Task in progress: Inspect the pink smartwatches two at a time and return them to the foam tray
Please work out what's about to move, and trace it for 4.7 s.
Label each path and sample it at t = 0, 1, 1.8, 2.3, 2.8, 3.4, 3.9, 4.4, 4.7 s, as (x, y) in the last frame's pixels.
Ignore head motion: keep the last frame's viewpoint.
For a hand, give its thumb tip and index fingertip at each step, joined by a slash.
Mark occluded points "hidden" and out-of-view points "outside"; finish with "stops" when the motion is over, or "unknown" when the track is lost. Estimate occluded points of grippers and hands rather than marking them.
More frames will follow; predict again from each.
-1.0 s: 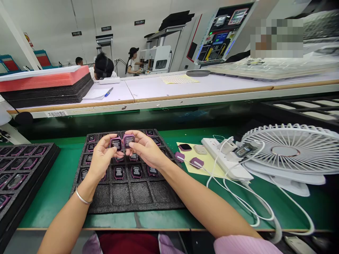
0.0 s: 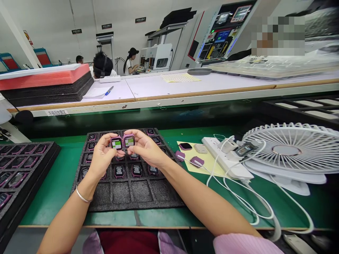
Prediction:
pink smartwatch: (117, 143) (118, 145) (117, 143) (111, 147) (102, 153) (114, 144) stops
pink smartwatch: (129, 141) (131, 142) (130, 142) (125, 149) (169, 218) (129, 140) (128, 140) stops
right hand: (128, 150)/(125, 134) (128, 145)/(126, 135) (129, 146)/(126, 135) (130, 162)/(121, 140) (174, 212)/(137, 168) (129, 140)/(126, 132) (129, 148)/(124, 133) stops

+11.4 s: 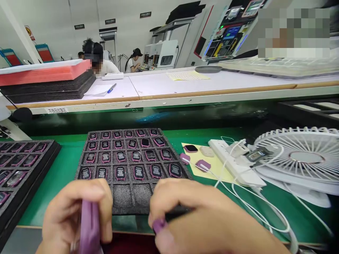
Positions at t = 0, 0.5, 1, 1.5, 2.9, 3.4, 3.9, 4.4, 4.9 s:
pink smartwatch: (90, 226) (111, 149) (112, 151) (111, 150) (112, 149) (112, 147) (113, 148) (116, 148) (116, 149)
pink smartwatch: (168, 219) (130, 144) (127, 147) (125, 146) (124, 146) (126, 146) stops
left hand: (87, 239)/(98, 181) (120, 155)/(113, 140) (120, 156)/(114, 141) (120, 155)/(113, 142) (123, 155)/(113, 141) (118, 154)/(111, 139) (119, 154)/(113, 140) (117, 155)/(114, 139) (116, 154)/(114, 141)
right hand: outside/(152, 237) (134, 144)/(124, 136) (133, 148)/(123, 139) (130, 148)/(121, 139) (129, 147)/(121, 138) (129, 151)/(122, 139) (127, 153)/(122, 141) stops

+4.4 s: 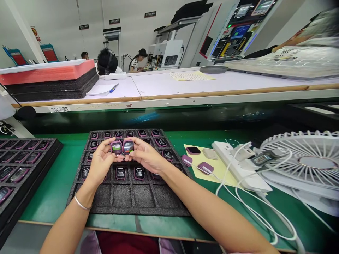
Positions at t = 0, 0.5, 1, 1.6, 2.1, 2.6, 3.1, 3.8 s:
pink smartwatch: (117, 147) (117, 148) (118, 149) (116, 143) (102, 88) (94, 61) (93, 83) (108, 148)
pink smartwatch: (128, 147) (129, 147) (130, 147) (130, 141) (126, 85) (120, 55) (119, 78) (123, 147)
left hand: (117, 154)/(115, 139) (117, 153)/(115, 140) (117, 151)/(116, 140) (115, 148)/(115, 134) (105, 98)/(100, 73) (106, 75)/(91, 36) (105, 94)/(92, 62) (115, 151)/(110, 137)
right hand: (129, 155)/(124, 141) (129, 153)/(125, 142) (127, 152)/(125, 143) (129, 149)/(125, 136) (128, 74)/(121, 75) (123, 71)/(114, 38) (119, 94)/(111, 64) (123, 151)/(119, 139)

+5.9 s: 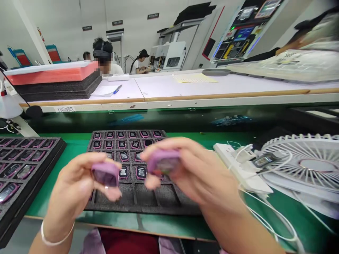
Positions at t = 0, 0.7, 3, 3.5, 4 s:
pink smartwatch: (105, 174) (116, 149) (114, 152) stops
pink smartwatch: (164, 162) (131, 146) hidden hidden (157, 169)
left hand: (95, 181)/(104, 162) (114, 146)/(116, 139) (118, 160)/(115, 142) (119, 158)/(114, 143) (121, 158)/(115, 142)
right hand: (176, 151)/(152, 148) (129, 146)/(126, 139) unknown

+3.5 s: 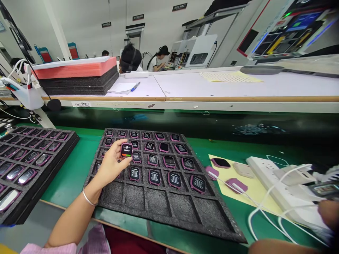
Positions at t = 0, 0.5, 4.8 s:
pink smartwatch: (127, 150) (127, 151) (130, 122)
left hand: (133, 158)/(128, 142) (134, 158)/(129, 141) (138, 130)/(132, 113)

